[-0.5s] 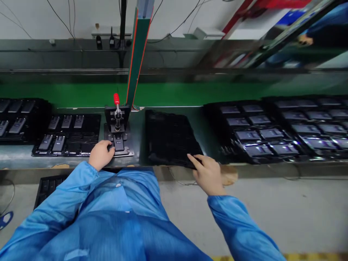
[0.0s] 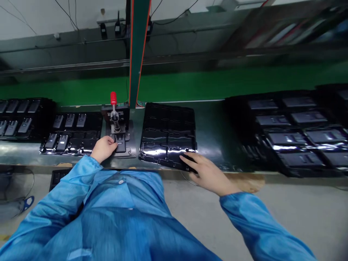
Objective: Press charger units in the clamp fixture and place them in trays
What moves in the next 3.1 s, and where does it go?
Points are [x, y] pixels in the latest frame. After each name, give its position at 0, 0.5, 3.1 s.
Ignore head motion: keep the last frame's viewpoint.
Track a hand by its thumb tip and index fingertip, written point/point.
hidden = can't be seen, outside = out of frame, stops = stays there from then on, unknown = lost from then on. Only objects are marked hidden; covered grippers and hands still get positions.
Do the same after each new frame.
black plastic compartment tray: [169, 136] [171, 141] [167, 144]
dark gray charger unit: [121, 144] [120, 143] [169, 118]
left hand: [117, 144]/[114, 144] [121, 142]/[116, 139] [68, 144]/[64, 142]
right hand: [193, 170]/[181, 157] [199, 175]/[185, 166] [170, 126]/[173, 126]

